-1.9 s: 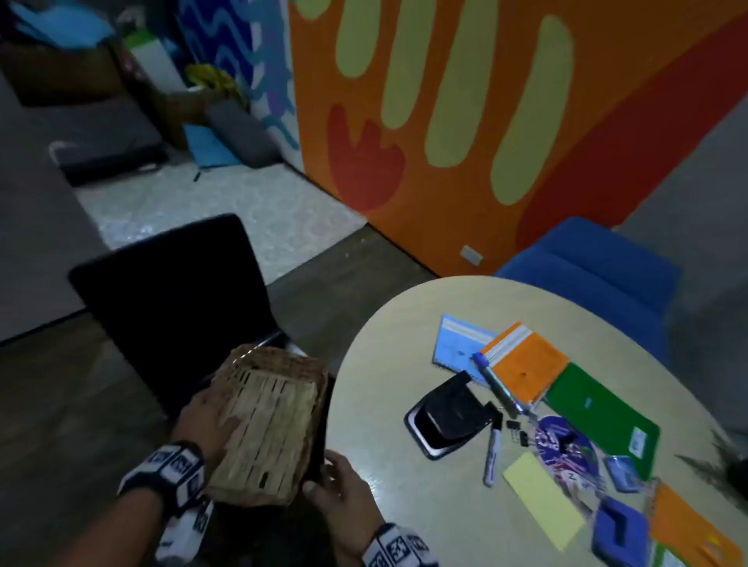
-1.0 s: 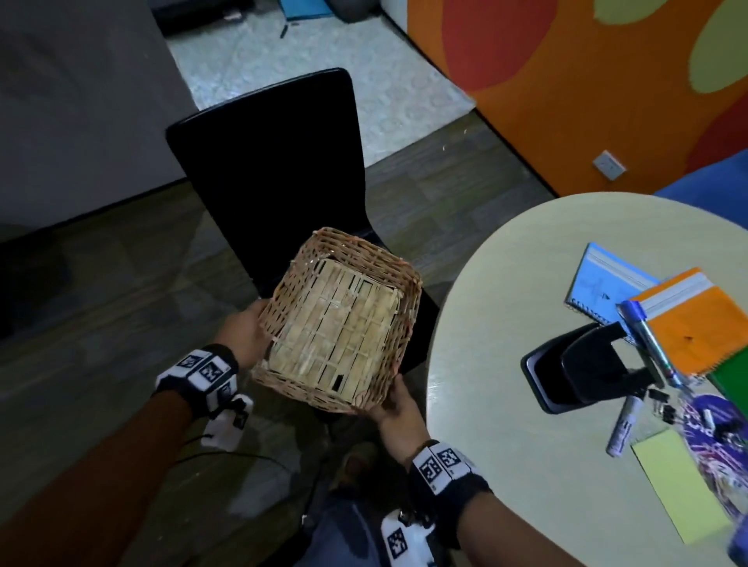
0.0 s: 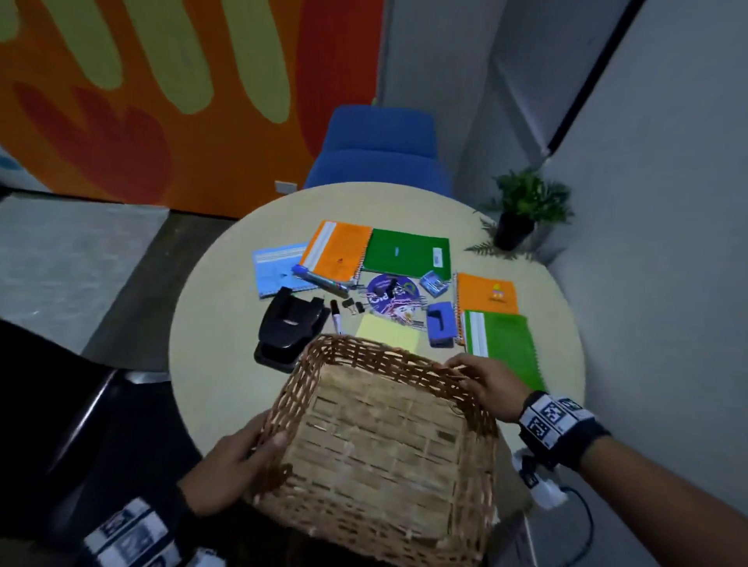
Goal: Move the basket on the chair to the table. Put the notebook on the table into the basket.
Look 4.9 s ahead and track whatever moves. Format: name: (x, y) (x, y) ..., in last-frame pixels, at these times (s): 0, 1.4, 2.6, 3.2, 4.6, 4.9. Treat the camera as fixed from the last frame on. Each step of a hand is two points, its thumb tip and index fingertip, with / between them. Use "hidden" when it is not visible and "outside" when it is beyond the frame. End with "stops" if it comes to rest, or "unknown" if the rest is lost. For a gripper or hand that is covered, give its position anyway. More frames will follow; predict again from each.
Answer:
wicker basket: (380, 450) (401, 446) stops
light green spiral notebook: (503, 348) (502, 361) (428, 456) (437, 454) stops
orange notebook with SPIRAL logo: (486, 297) (486, 297) (486, 297) (489, 311) (380, 421) (372, 436)
left hand: (289, 430)/(294, 404) (481, 344)/(471, 342) (391, 437)/(397, 442) (499, 309)/(496, 307) (344, 418)/(347, 375) (350, 472)/(354, 437)
right hand: (461, 382)/(444, 371) (534, 376)/(532, 367) (489, 475)/(464, 429) (529, 324)/(534, 323) (419, 411)/(425, 419) (405, 425)/(408, 433)

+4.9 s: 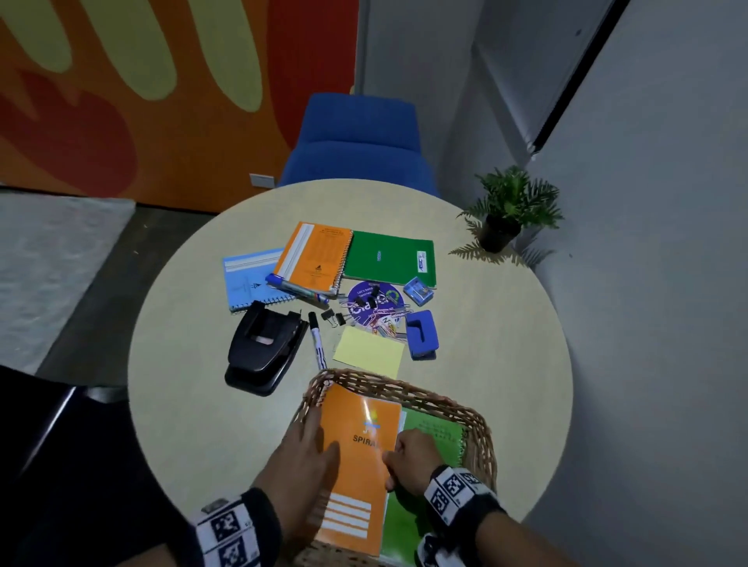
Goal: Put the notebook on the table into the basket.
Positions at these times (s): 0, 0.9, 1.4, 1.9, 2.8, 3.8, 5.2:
orange notebook with SPIRAL logo: (354, 470) (353, 430) stops
orange notebook with white stripe: (314, 257) (314, 257) (317, 253) (358, 222) (420, 472) (418, 482) (400, 442)
light blue spiral notebook: (255, 279) (255, 279) (255, 279) (255, 279) (255, 279) (255, 279) (275, 217)
left hand: (330, 515)/(334, 473) (266, 233)/(267, 241) (290, 257)/(285, 257) (324, 230)/(325, 230) (377, 472)/(389, 452) (373, 491)/(387, 412) (230, 218)/(238, 202)
right hand: (389, 453)/(393, 464) (340, 264)/(340, 268) (343, 280)/(348, 269) (393, 269)/(397, 250) (455, 521)/(464, 490) (459, 488)/(450, 433) (312, 246)/(316, 250)

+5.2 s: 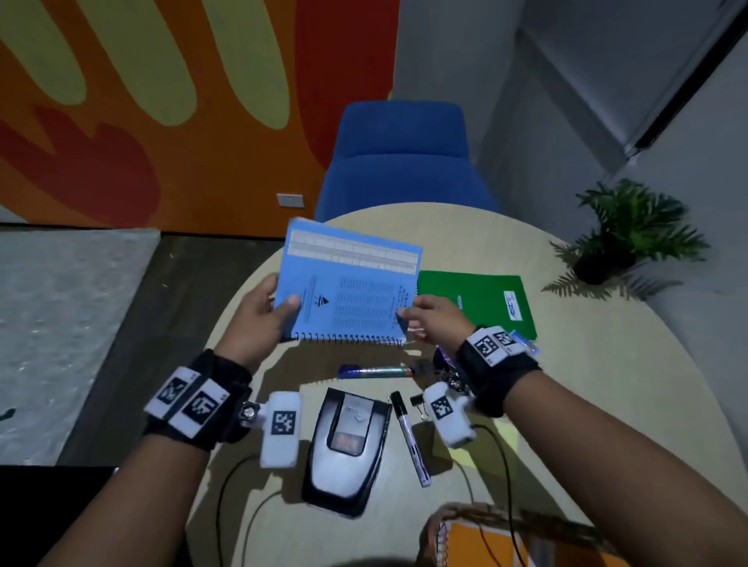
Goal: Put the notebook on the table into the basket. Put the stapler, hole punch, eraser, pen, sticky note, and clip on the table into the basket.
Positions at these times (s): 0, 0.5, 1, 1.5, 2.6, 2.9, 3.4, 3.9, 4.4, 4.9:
light blue spiral notebook: (351, 284) (528, 505) outside outside hidden hidden outside stops
dark green notebook: (477, 302) (477, 302) (477, 302) (477, 302) (482, 291) (516, 255) (581, 370) (612, 543) outside outside
left hand: (298, 295)/(310, 275) (460, 365)/(463, 344) (454, 553)/(468, 527) outside (460, 285)/(453, 293) (511, 262)/(506, 248) (602, 414)/(542, 342) outside outside outside
right hand: (395, 312)/(400, 316) (561, 506)/(550, 481) outside outside (536, 305)/(534, 316) (549, 293)/(547, 297) (700, 372)/(675, 335) outside/(732, 507) outside outside

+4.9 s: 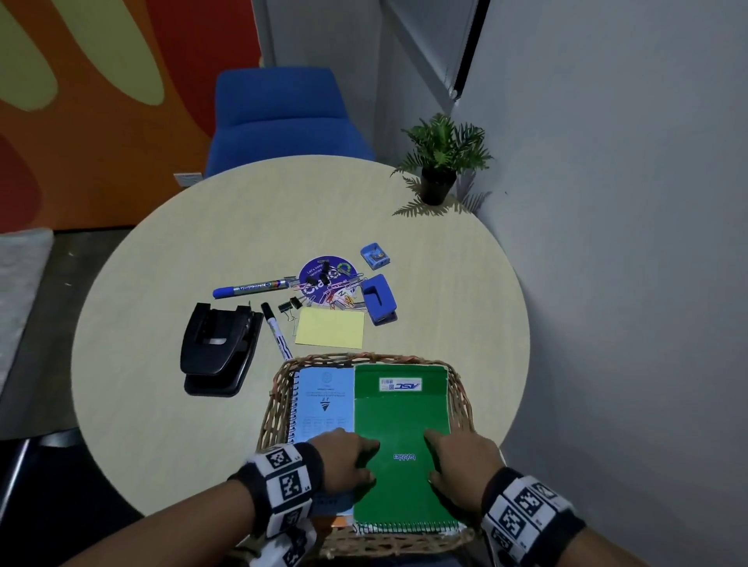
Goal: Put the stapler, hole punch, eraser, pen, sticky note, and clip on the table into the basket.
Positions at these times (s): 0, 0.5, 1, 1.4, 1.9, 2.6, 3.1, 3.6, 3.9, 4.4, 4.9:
small blue hole punch: (379, 299) (379, 299) (385, 292) (345, 338) (319, 389) (325, 399) stops
large black hole punch: (220, 348) (220, 348) (221, 348) (211, 348) (167, 398) (321, 470) (326, 486) (332, 476) stops
small blue box-shaped eraser: (374, 256) (374, 256) (374, 256) (374, 256) (374, 256) (374, 256) (374, 256) (374, 256) (368, 253) (345, 333) hidden
white marker with black cap: (276, 331) (276, 331) (276, 331) (276, 331) (276, 331) (276, 331) (276, 331) (276, 331) (276, 331) (277, 331) (290, 341)
left hand: (376, 476)/(362, 463) (307, 358)/(310, 343) (209, 347)/(184, 350) (183, 345)/(191, 339) (117, 412)/(147, 388) (309, 431)/(322, 430) (308, 457)/(313, 456) (278, 430)/(282, 418) (227, 384)/(231, 370) (254, 329)/(270, 316) (271, 330)/(274, 329)
right hand: (436, 466)/(433, 448) (396, 309)/(407, 301) (392, 290)/(394, 290) (364, 321)/(349, 326) (332, 373)/(327, 367) (405, 388)/(398, 380) (391, 374)/(382, 368) (377, 253)/(381, 238) (368, 261)/(366, 243) (343, 343)/(324, 310) (314, 419)/(296, 402)

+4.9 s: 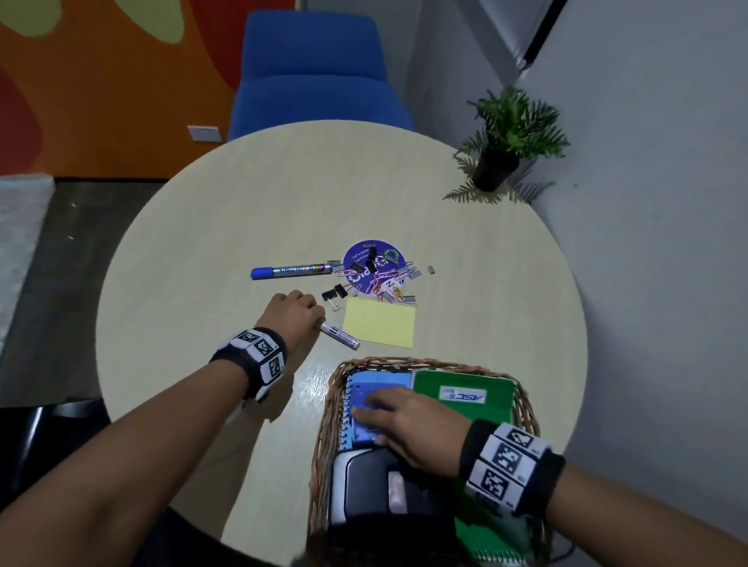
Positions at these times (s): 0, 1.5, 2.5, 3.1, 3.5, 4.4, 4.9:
white marker with black cap: (335, 334) (419, 381) (456, 388) stops
silver marker with blue cap: (292, 271) (303, 270) (399, 378) (387, 383) stops
yellow sticky note pad: (379, 321) (379, 321) (379, 321) (372, 322) (377, 309) (471, 436) (471, 436)
left hand: (316, 321)/(318, 319) (287, 272)/(288, 258) (372, 384)/(380, 380) (343, 384)/(358, 363) (276, 411)/(281, 397) (333, 323)/(326, 324) (335, 330)/(331, 327)
right hand: (377, 433)/(355, 410) (472, 404)/(469, 395) (429, 321)/(421, 306) (382, 323)/(388, 304) (397, 292)/(398, 298) (486, 383)/(481, 379) (418, 307)/(418, 299)

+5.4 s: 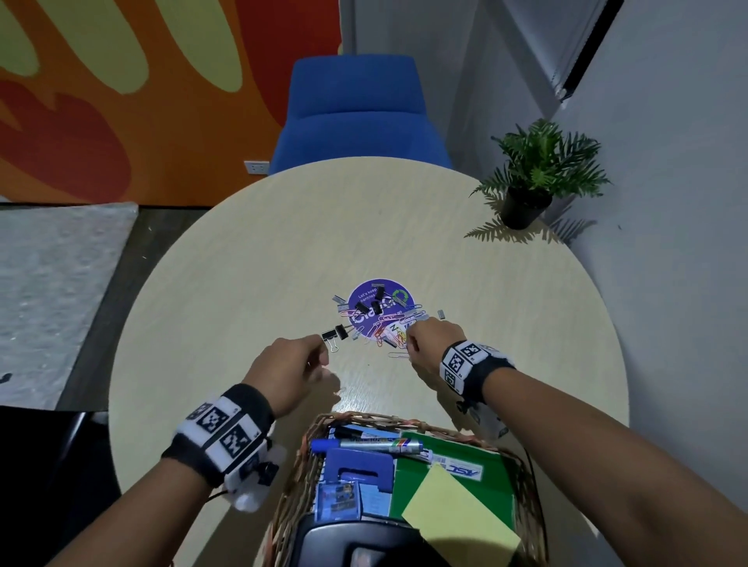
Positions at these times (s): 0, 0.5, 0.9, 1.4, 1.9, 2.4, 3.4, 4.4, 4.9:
paper clip: (327, 348) (443, 518) (435, 496) stops
paper clip: (399, 354) (406, 365) (464, 465) (468, 508) stops
black binder clip: (330, 336) (330, 336) (330, 336) (330, 334) (312, 322) (425, 406) (440, 473) stops
black binder clip: (341, 332) (341, 332) (341, 332) (341, 332) (341, 332) (341, 332) (343, 331) (413, 402) (426, 454)
small strip of staples: (441, 314) (441, 314) (441, 314) (441, 314) (438, 306) (440, 344) (447, 456) stops
left hand: (323, 370)/(324, 369) (432, 490)/(444, 497) (368, 396)/(372, 390) (336, 340)/(322, 328) (319, 327)/(312, 325) (437, 416)/(437, 407) (341, 330)/(337, 322) (416, 411)/(411, 392) (379, 366)/(381, 356)
right hand: (415, 344)/(417, 350) (416, 350)/(421, 358) (484, 456)/(473, 468) (479, 483)/(469, 470) (444, 332)/(442, 319) (448, 331)/(441, 330) (449, 338)/(442, 339) (419, 319)/(419, 315) (443, 339)/(433, 340)

